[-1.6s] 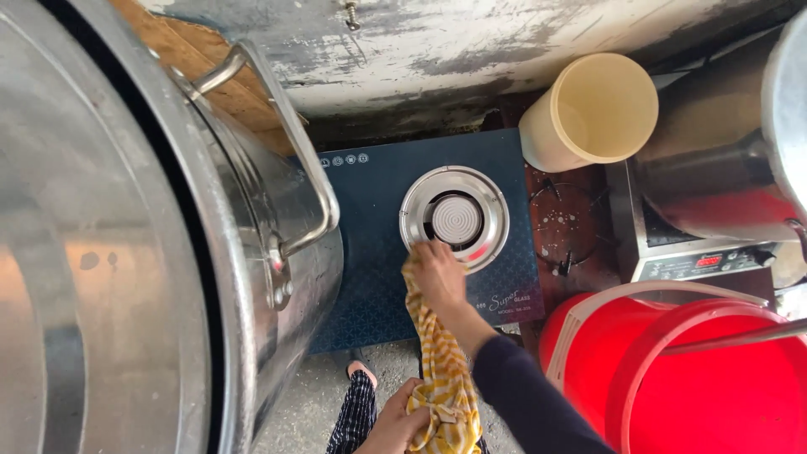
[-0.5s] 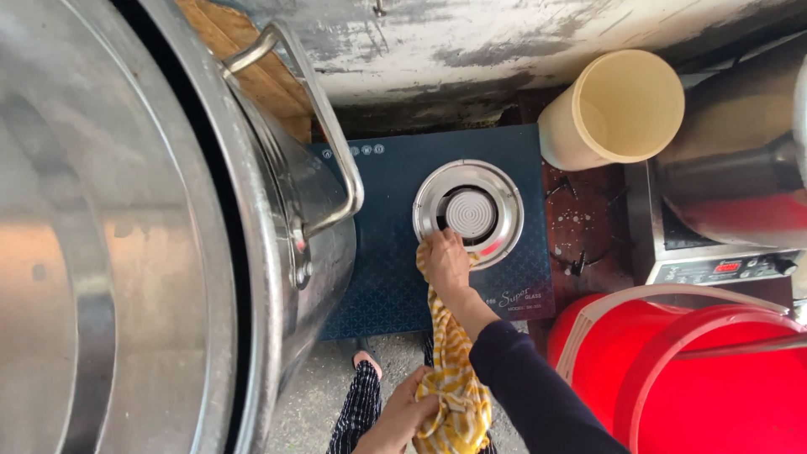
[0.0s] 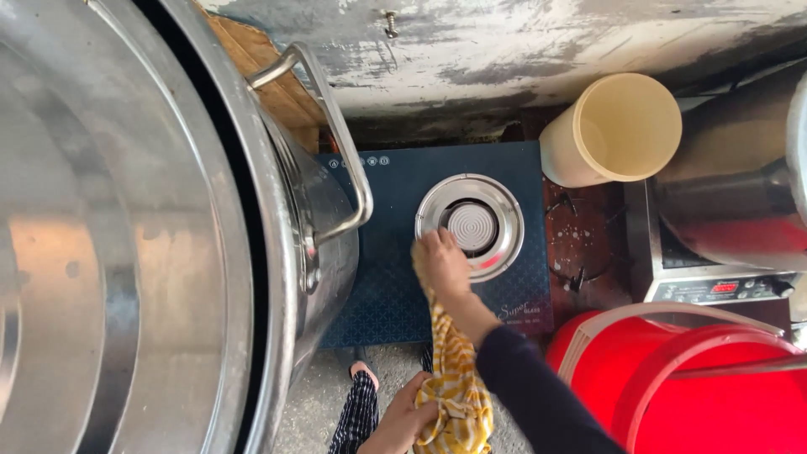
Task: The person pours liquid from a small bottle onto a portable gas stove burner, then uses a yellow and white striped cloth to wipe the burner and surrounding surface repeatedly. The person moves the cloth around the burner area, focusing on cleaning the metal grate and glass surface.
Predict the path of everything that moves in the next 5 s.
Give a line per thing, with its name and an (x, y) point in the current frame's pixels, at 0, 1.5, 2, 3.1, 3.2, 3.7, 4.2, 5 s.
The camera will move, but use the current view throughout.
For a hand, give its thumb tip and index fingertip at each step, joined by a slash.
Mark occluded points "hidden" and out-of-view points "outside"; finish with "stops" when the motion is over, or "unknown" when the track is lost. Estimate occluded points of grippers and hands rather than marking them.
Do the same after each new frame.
yellow and white striped cloth: (454, 376) (446, 372) (445, 370) (453, 372) (457, 373) (450, 358) (433, 333) (454, 355)
left hand: (445, 398)/(451, 386) (444, 403)/(445, 390) (440, 414)/(446, 399) (446, 413)/(452, 397) (455, 410)/(457, 397) (450, 398)/(453, 382) (430, 353)/(431, 348) (451, 385)/(457, 370)
right hand: (419, 245)/(426, 243) (430, 257)/(427, 246) (446, 273)/(441, 262) (444, 274)/(439, 266) (447, 273)/(440, 262) (438, 262)/(434, 255) (461, 184)/(455, 186) (434, 219)/(431, 220)

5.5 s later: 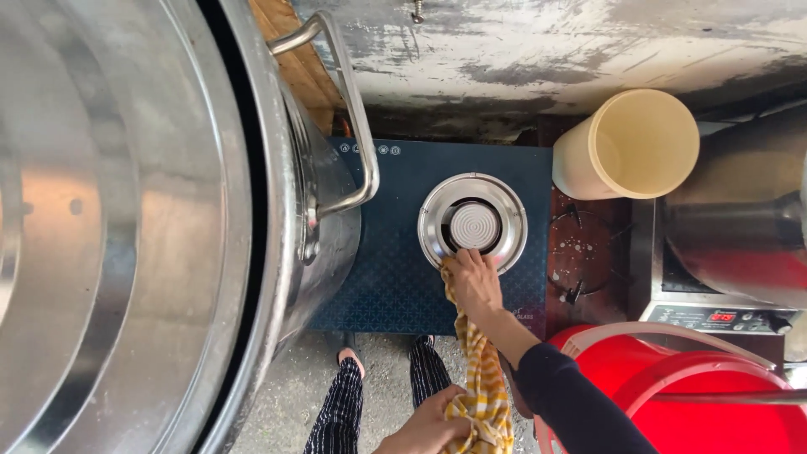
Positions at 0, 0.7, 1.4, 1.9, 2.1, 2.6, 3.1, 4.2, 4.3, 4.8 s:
yellow and white striped cloth: (482, 378) (474, 383) (477, 381) (468, 383) (459, 383) (454, 376) (432, 369) (427, 345) (426, 345) (434, 345)
left hand: (481, 423)/(481, 405) (470, 410)/(473, 393) (465, 411)/(471, 390) (465, 406)/(471, 390) (456, 400)/(462, 384) (440, 416)/(447, 401) (412, 408)/(420, 387) (411, 401)/(409, 379) (406, 394)/(406, 370) (417, 412)/(427, 387)
right hand: (459, 273)/(447, 264) (433, 263)/(430, 256) (437, 265)/(434, 257) (441, 276)/(436, 256) (425, 249)/(425, 238) (447, 262)/(446, 251) (444, 267)/(438, 250) (431, 228)/(428, 234) (430, 219)/(433, 210) (436, 249)/(437, 231)

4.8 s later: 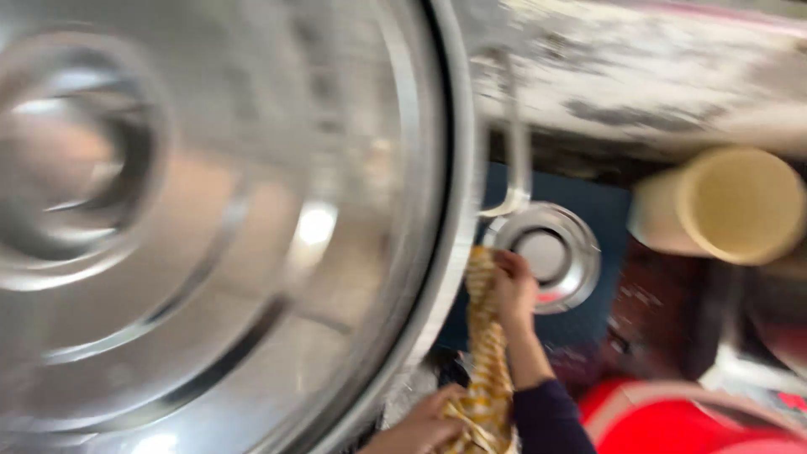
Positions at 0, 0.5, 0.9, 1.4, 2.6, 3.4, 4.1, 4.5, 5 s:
yellow and white striped cloth: (487, 366) (479, 384) (472, 376) (492, 383) (485, 378) (575, 378) (567, 345) (532, 397) (451, 358)
left hand: (466, 429)/(478, 406) (468, 422)/(474, 405) (466, 392)/(472, 379) (480, 411)/(489, 393) (475, 412)/(484, 400) (564, 418)/(563, 405) (572, 362)/(571, 350) (524, 438)/(529, 419) (440, 369)/(443, 351)
right hand: (498, 271)/(501, 253) (500, 280)/(497, 268) (493, 241)/(493, 237) (485, 265)/(492, 257) (492, 263)/(487, 264) (589, 274)/(581, 261) (558, 234)/(542, 215) (549, 300)/(552, 302) (457, 247)/(458, 224)

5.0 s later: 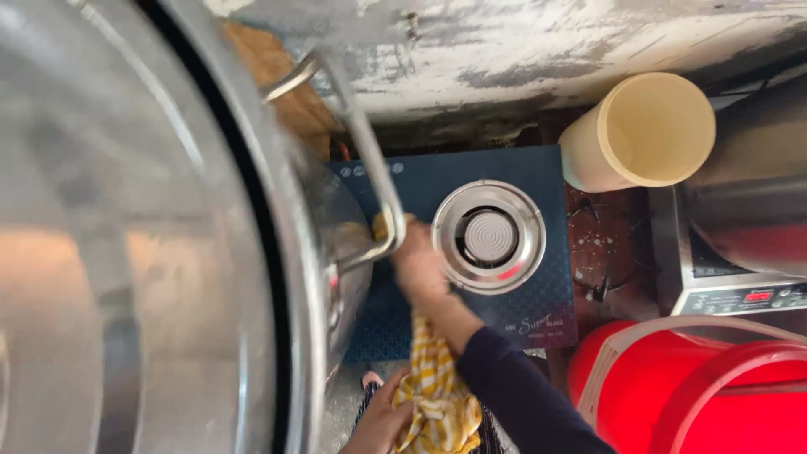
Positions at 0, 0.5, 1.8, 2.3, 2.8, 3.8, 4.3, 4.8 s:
yellow and white striped cloth: (432, 372) (495, 283) (441, 360) (462, 348) (442, 355) (472, 399) (439, 390) (565, 391)
left hand: (421, 392)/(421, 369) (496, 328)/(497, 309) (443, 387)/(440, 361) (456, 384)/(457, 366) (426, 408)/(425, 382) (456, 428)/(457, 404) (431, 403)/(423, 383) (550, 440)/(548, 412)
right hand: (406, 254)/(401, 230) (496, 181)/(482, 155) (437, 226)/(445, 199) (454, 221)/(455, 200) (446, 224)/(441, 216) (467, 291)/(459, 278) (429, 258)/(435, 250) (527, 266)/(524, 265)

